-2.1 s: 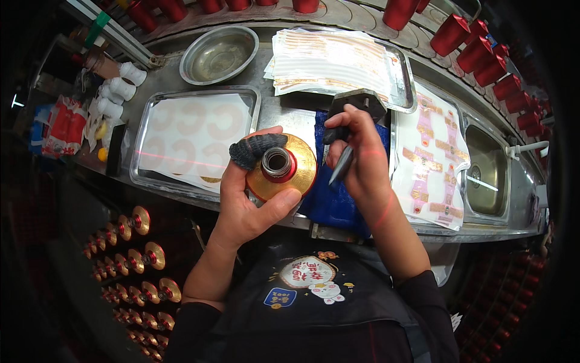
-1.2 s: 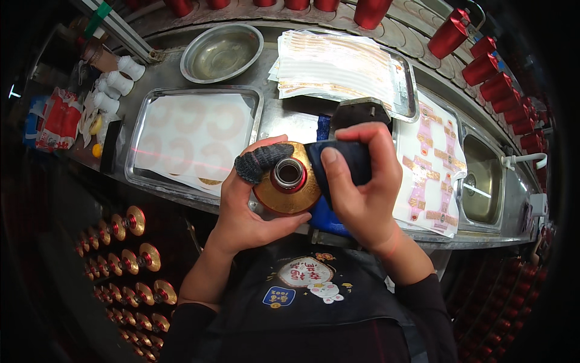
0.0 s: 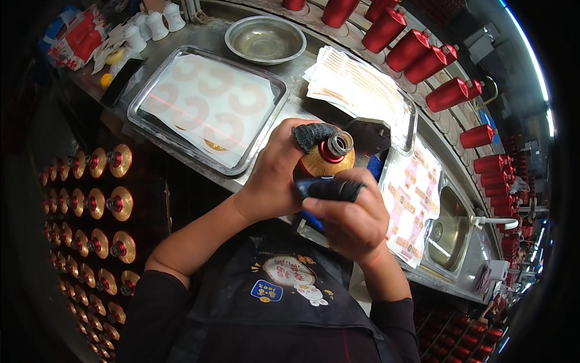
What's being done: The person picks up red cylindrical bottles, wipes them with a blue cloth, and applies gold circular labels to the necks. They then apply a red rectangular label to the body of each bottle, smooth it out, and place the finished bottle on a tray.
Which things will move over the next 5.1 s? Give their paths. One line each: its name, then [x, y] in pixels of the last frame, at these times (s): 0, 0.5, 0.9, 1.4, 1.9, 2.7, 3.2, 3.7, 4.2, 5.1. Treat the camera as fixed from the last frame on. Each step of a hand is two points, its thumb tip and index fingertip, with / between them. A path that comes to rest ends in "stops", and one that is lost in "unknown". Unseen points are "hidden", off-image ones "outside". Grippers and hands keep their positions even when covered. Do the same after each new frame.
red bottle with gold shoulder: [327, 158] [329, 156] [326, 157] [324, 157] [327, 153] [317, 158] [314, 159] [309, 165] [308, 165] [347, 157]
dark blue scraper: [308, 189] [316, 187] [332, 175] [331, 173] [322, 173] [356, 159] [357, 127] [326, 123] [351, 124] [370, 228]
left hand: [328, 183]/[327, 132] [335, 181]/[322, 137] [331, 188]/[331, 126] [339, 199]/[326, 130] [335, 185]/[307, 130] [307, 199]/[305, 138] [286, 211]/[314, 124] [300, 204]/[299, 125] [298, 206]/[306, 132] [359, 167]/[322, 112]
right hand: [321, 209]/[314, 202] [328, 204]/[323, 198] [330, 188]/[341, 186] [331, 189]/[336, 182] [317, 202]/[316, 185] [350, 154]/[359, 145] [346, 123]/[354, 114] [319, 117]/[320, 104] [342, 127]/[349, 118] [346, 229]/[364, 199]

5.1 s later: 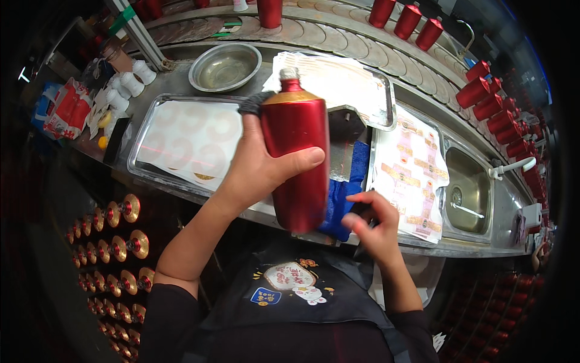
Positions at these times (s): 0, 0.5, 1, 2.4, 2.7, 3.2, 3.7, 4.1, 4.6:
red bottle with gold shoulder: [297, 152] [341, 189] [340, 176] [335, 173] stops
dark blue scraper: [362, 214] hidden hidden [433, 218] [406, 239] [370, 262] hidden hidden hidden
thin gold strip decal: hidden hidden hidden [402, 161] [329, 229] [331, 219] [333, 221] stops
left hand: [319, 158]/[280, 117] [360, 184]/[316, 158] [351, 189]/[317, 150] [387, 140]/[386, 109] [308, 220]/[296, 196] [300, 206]/[292, 187] [309, 210]/[299, 179] [315, 212]/[301, 180] [307, 235]/[303, 217]
right hand: [337, 222]/[349, 188] [335, 244]/[361, 200] [331, 238]/[350, 193] [413, 165]/[411, 171] [352, 238]/[356, 240] [358, 224]/[361, 228] [359, 228]/[363, 233] stops

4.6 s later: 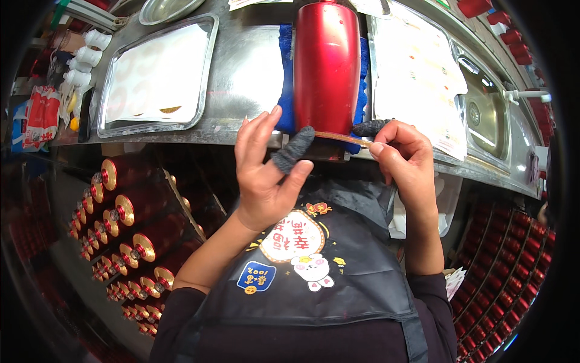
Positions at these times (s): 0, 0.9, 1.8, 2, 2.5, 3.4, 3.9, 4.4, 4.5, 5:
thin gold strip decal: [341, 137] [337, 137] [325, 139] [327, 138] [335, 137] [328, 140] [351, 138] [323, 140] stops
left hand: [304, 160]/[295, 136] [300, 159]/[300, 136] [298, 160]/[290, 130] [296, 161]/[291, 139] [302, 155]/[320, 135] [294, 160]/[289, 137] [321, 142]/[334, 118] [295, 164]/[285, 130] [294, 162]/[287, 133] [318, 143]/[337, 120]
right hand: [372, 145]/[377, 152] [363, 139]/[368, 144] [364, 148]/[371, 151] [367, 146]/[373, 149] [361, 141]/[366, 144] [369, 146]/[373, 150] [360, 141]/[364, 144] [362, 146]/[368, 150] [363, 144]/[369, 149] [357, 141]/[362, 145]

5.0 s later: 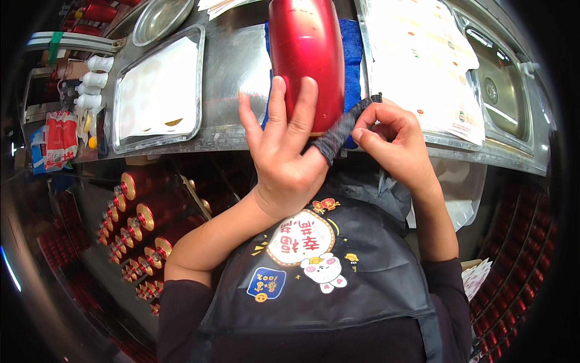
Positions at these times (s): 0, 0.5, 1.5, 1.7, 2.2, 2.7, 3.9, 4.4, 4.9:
red bottle with gold shoulder: [306, 64] [302, 65] [302, 65] [301, 64] [298, 64] [292, 63] [299, 63] stops
dark blue scraper: hidden hidden [361, 191] [353, 192] [331, 193] [339, 195] hidden [348, 183] hidden
thin gold strip decal: [316, 135] [316, 136] [311, 136] [322, 135] [327, 133] [301, 137] [322, 134] [313, 131] [315, 135]
left hand: [317, 140]/[329, 114] [298, 161]/[282, 131] [299, 160]/[277, 122] [294, 165]/[282, 136] [292, 163]/[285, 137] [295, 135]/[269, 92] [288, 163]/[284, 132] [317, 159]/[310, 156] [318, 127]/[300, 68]
right hand: [356, 134]/[362, 137] [354, 136]/[359, 140] [335, 132]/[349, 128] [300, 138]/[343, 118] [313, 134]/[341, 119] [332, 141]/[334, 122] [307, 132]/[334, 113] [354, 133]/[351, 122] [341, 164]/[336, 154]

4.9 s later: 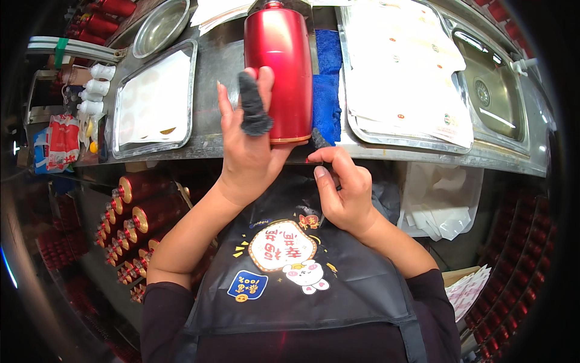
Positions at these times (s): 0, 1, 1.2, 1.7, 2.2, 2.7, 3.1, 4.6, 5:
dark blue scraper: hidden hidden [445, 118] [461, 99] [486, 112] [467, 95] [460, 59] [348, 181] [348, 157]
thin gold strip decal: [290, 141] [278, 145] [292, 149] [287, 153] [288, 153] [289, 151] [280, 145] [276, 141] [274, 139]
gold-lettered body label: hidden hidden hidden [431, 58] [431, 58] [436, 59] [414, 25] [293, 77] [287, 77]
left hand: [298, 134]/[275, 79] [284, 140]/[264, 89] [293, 145]/[289, 101] [299, 150]/[277, 95] [298, 151]/[278, 97] [298, 149]/[282, 97] [217, 60]/[226, 48] [288, 84]/[277, 23] [286, 108]/[251, 38]
right hand: [321, 169]/[314, 160] [314, 155]/[312, 141] [444, 80]/[454, 73] [453, 62]/[458, 70] [478, 81]/[473, 85] [458, 62]/[464, 68] [432, 5]/[433, 13] [333, 124]/[339, 126] [344, 94]/[344, 66]

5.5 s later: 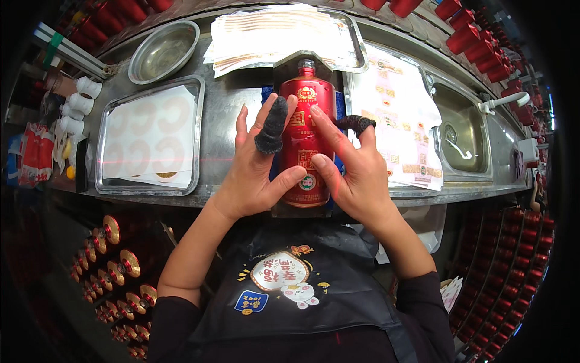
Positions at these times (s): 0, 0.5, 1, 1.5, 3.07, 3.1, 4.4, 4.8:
dark blue scraper: hidden hidden hidden hidden [351, 195] [350, 195] [395, 139] [317, 115]
left hand: [306, 176]/[294, 107] [295, 186]/[269, 116] [297, 187]/[271, 116] [308, 187]/[299, 122] unknown
right hand: [316, 161]/[316, 118] [327, 162]/[330, 115] [321, 186]/[337, 117] [319, 167]/[321, 109] [314, 157]/[314, 97] [314, 156]/[315, 97] [407, 116]/[390, 108] [321, 111]/[315, 95]

